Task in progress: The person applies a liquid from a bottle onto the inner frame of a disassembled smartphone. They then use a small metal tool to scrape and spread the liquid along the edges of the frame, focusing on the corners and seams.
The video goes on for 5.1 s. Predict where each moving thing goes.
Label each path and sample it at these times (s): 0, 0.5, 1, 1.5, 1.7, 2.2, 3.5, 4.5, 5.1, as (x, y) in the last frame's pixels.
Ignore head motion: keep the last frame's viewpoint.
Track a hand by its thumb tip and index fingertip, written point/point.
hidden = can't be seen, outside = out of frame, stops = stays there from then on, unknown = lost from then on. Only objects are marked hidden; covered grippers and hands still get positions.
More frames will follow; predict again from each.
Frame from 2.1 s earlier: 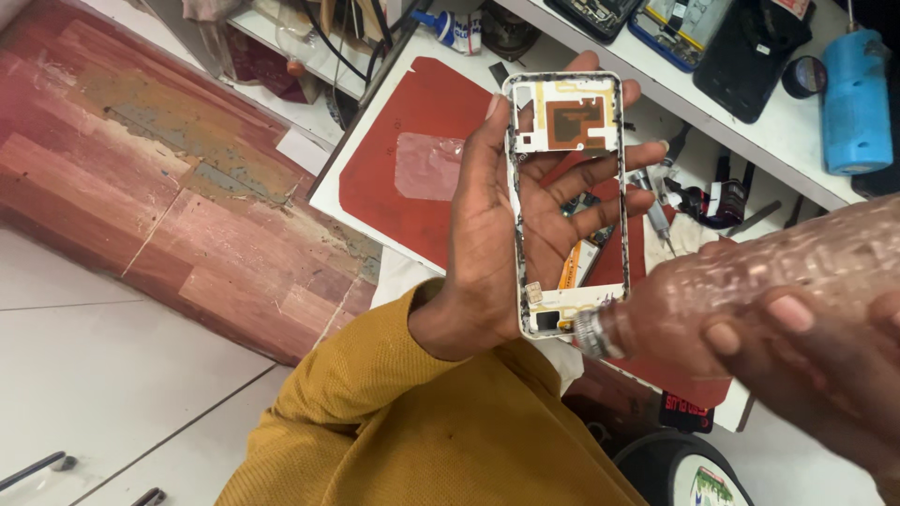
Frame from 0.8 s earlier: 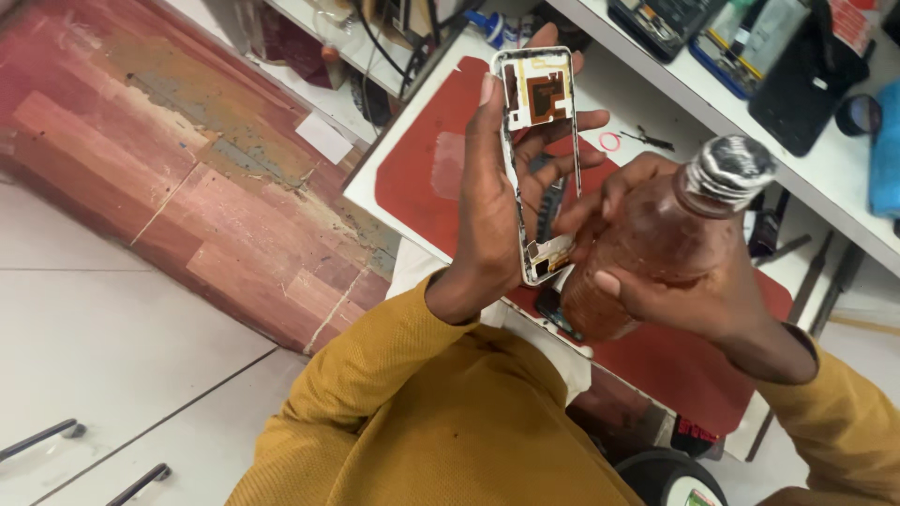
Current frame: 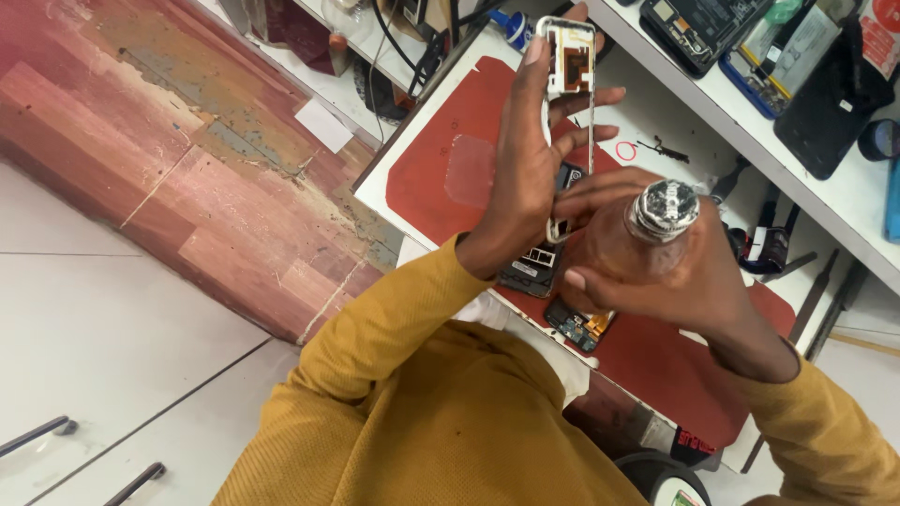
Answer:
white smartphone inner frame: (567, 129) (498, 112) (592, 197) (651, 239) (657, 252) (683, 285) (725, 323) (718, 325) (726, 324)
clear plastic bottle with taped cap: (630, 246) (651, 256) (783, 269) (795, 294) (798, 325) (833, 324) (871, 332) (883, 285) (870, 313)
left hand: (556, 84)/(551, 27) (433, 53)/(488, 20) (535, 107)/(619, 79) (613, 135)/(693, 116) (626, 151)/(706, 137) (661, 181)/(740, 179) (717, 215)/(808, 227) (713, 216)/(795, 222) (713, 214)/(801, 226)
right hand: (579, 284)/(570, 219) (614, 284)/(594, 234) (704, 282)/(753, 206) (748, 344)/(720, 293) (767, 348)/(728, 321) (818, 321)/(771, 295) (855, 310)/(782, 351) (871, 283)/(812, 296) (845, 320)/(799, 330)

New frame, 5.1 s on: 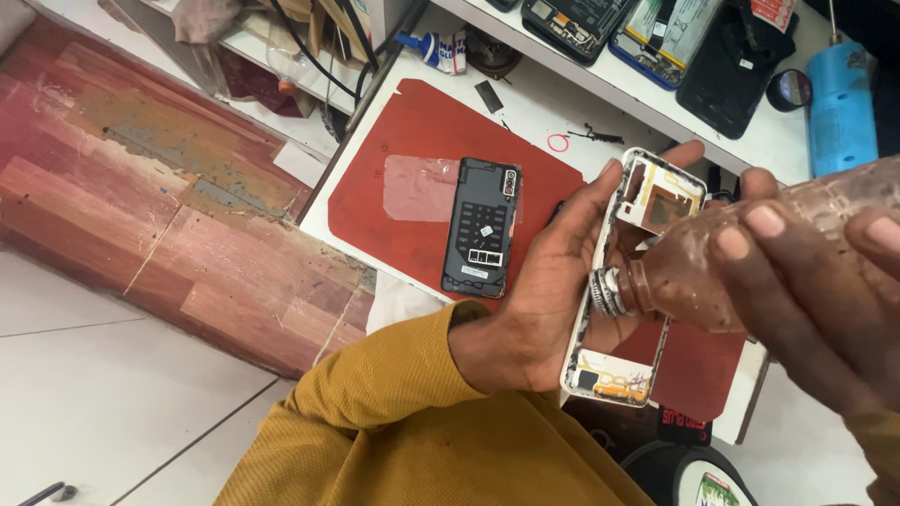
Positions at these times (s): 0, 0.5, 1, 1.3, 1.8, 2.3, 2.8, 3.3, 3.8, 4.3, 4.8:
white smartphone inner frame: (633, 277) (633, 287) (638, 298) (641, 311) (642, 309) (634, 307) (629, 309) (637, 307) (646, 314) (647, 305) (593, 276)
clear plastic bottle with taped cap: (780, 246) (794, 209) (787, 257) (809, 184) (810, 175) (820, 180) (798, 139) (822, 130) (841, 185) (884, 320) (835, 270)
left hand: (600, 174)/(681, 171) (612, 188)/(697, 187) (613, 203)/(691, 220) (615, 202)/(695, 235) (611, 205)/(697, 228) (609, 199)/(685, 248) (598, 200)/(688, 223) (606, 187)/(703, 218) (614, 204)/(712, 237) (599, 174)/(719, 178) (521, 139)/(664, 143)
right hand: (769, 259)/(713, 273) (789, 215)/(774, 189) (787, 254)/(748, 242) (780, 189)/(796, 152) (781, 181)/(795, 140) (840, 186)/(768, 180) (834, 124)/(750, 130) (833, 111)/(775, 112) (825, 164)/(789, 150) (797, 213)/(772, 195) (769, 172)/(773, 129)

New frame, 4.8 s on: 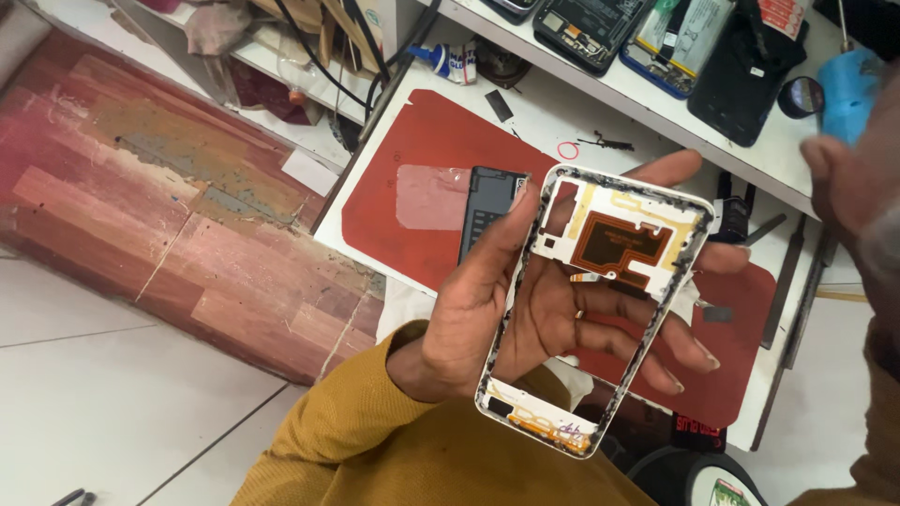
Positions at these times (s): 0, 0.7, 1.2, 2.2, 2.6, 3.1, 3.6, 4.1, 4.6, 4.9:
white smartphone inner frame: (593, 309) (556, 262) (562, 251) (562, 240) (559, 229) (591, 242) (597, 249) (608, 257) (601, 256) (613, 256)
clear plastic bottle with taped cap: (853, 286) (794, 225) (781, 299) (793, 314) (815, 310) (768, 313) (765, 267) (768, 279) (765, 298) (770, 264)
left hand: (514, 176)/(666, 166) (484, 145)/(617, 133) (485, 138)/(615, 122) (479, 137)/(590, 107) (472, 131)/(583, 103) (516, 141)/(609, 108) (521, 150)/(618, 118) (541, 155)/(635, 127) (542, 149)/(632, 142) (561, 148)/(665, 167)
right hand: (781, 182)/(784, 140) (754, 203)/(766, 153) (745, 226)/(752, 182) (794, 393)/(735, 324) (813, 334)/(772, 313) (784, 316)/(708, 314) (773, 283)/(725, 287) (786, 283)/(736, 305) (828, 282)/(724, 299) (819, 255)/(713, 299)

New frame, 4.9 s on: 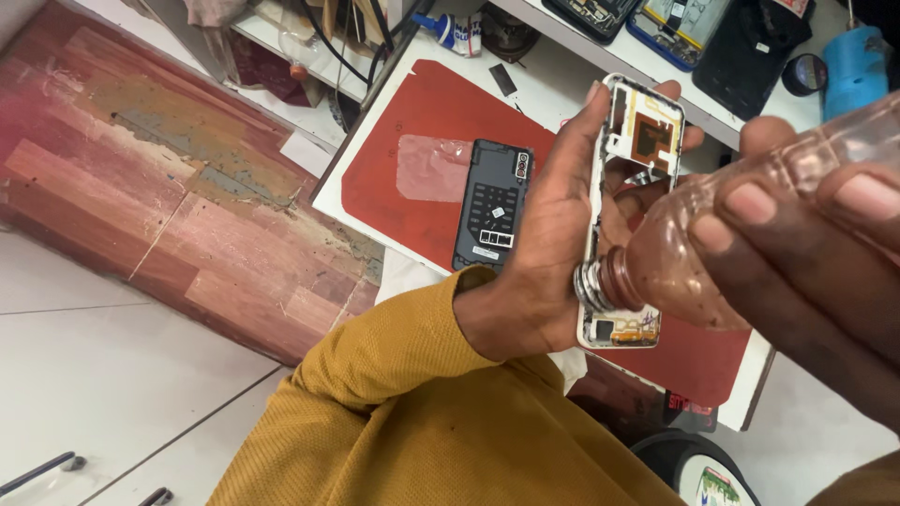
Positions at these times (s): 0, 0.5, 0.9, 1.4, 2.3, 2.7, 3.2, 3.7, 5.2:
white smartphone inner frame: (630, 212) (629, 219) (626, 219) (636, 225) (480, 296) (482, 272) (478, 265) (446, 219) (712, 274)
clear plastic bottle with taped cap: (780, 222) (772, 244) (768, 252) (762, 318) hidden hidden hidden hidden hidden
left hand: (587, 102)/(684, 126) (587, 110)/(681, 151) (587, 111)/(670, 147) (588, 104)/(694, 105) (427, 211)/(517, 211) (428, 187)/(514, 186) (419, 183)/(506, 179) (338, 172)/(452, 147) (635, 255)/(701, 206)
right hand: (826, 215)/(725, 255) (834, 206)/(719, 262) (816, 220)/(707, 243) (762, 192)/(731, 183) outside outside outside (888, 263)/outside (780, 296)/(761, 305)

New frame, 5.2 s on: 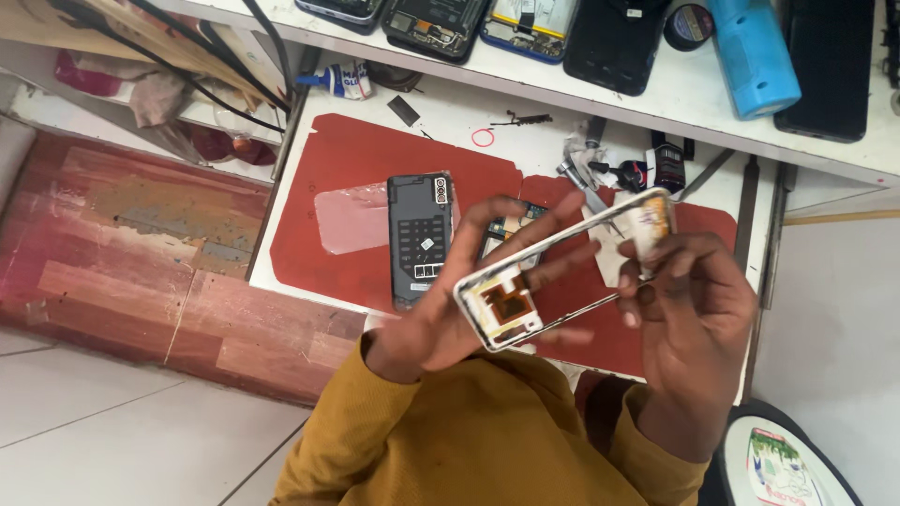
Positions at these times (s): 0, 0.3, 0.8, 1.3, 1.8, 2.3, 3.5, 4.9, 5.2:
white smartphone inner frame: (565, 270) (549, 294) (507, 269) (541, 303) (517, 327) (508, 334) (505, 341) (513, 365) (517, 361)
small gray metal scraper blade: hidden hidden (670, 266) (606, 266) (559, 254) (520, 253) (515, 270) (510, 298) (509, 297)
left hand: (403, 304)/(522, 206) (514, 291)/(566, 220) (482, 301)/(509, 201) (504, 252)/(542, 201) (489, 263)/(551, 220) (487, 269)/(545, 212) (491, 276)/(532, 209) (501, 295)/(556, 255) (505, 290)/(574, 294)
right hand: (675, 261)/(663, 274) (707, 265)/(690, 256) (677, 270)/(680, 251) (627, 260)/(625, 256) (591, 246)/(592, 239) (558, 246)/(568, 228) (551, 261)/(569, 247) (541, 307)/(542, 291) (542, 300)/(552, 287)

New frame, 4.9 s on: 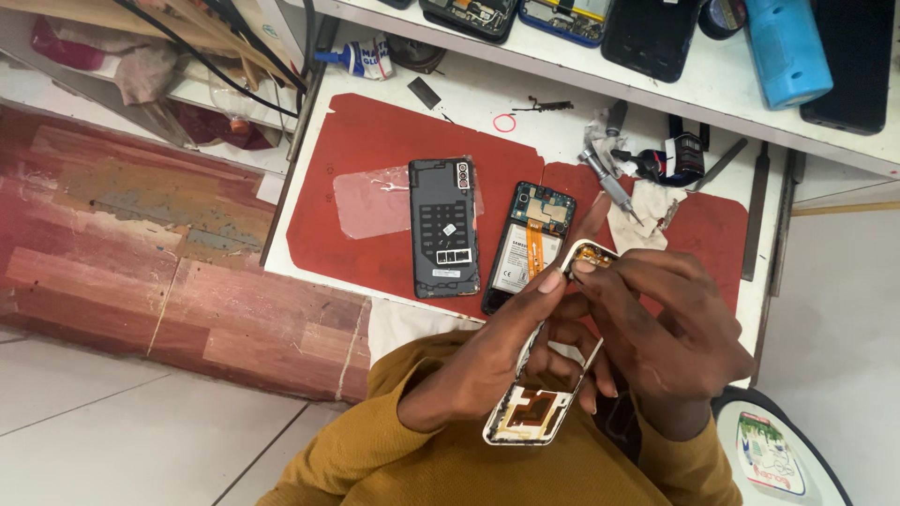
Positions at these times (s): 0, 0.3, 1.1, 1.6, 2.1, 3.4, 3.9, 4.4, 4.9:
left hand: (550, 271)/(593, 234) (550, 268)/(609, 275) (543, 263)/(616, 286) (538, 272)/(593, 269) (538, 268)/(598, 264) (545, 273)/(616, 292) (546, 277)/(586, 228) (546, 274)/(602, 257) (552, 271)/(599, 214)
right hand: (583, 286)/(592, 268) (584, 279)/(601, 264) (589, 264)/(605, 253) (580, 294)/(578, 262) (584, 259)/(599, 246) (601, 258)/(616, 248) (585, 274)/(592, 261) (584, 278)/(586, 265) (589, 272)/(601, 262)

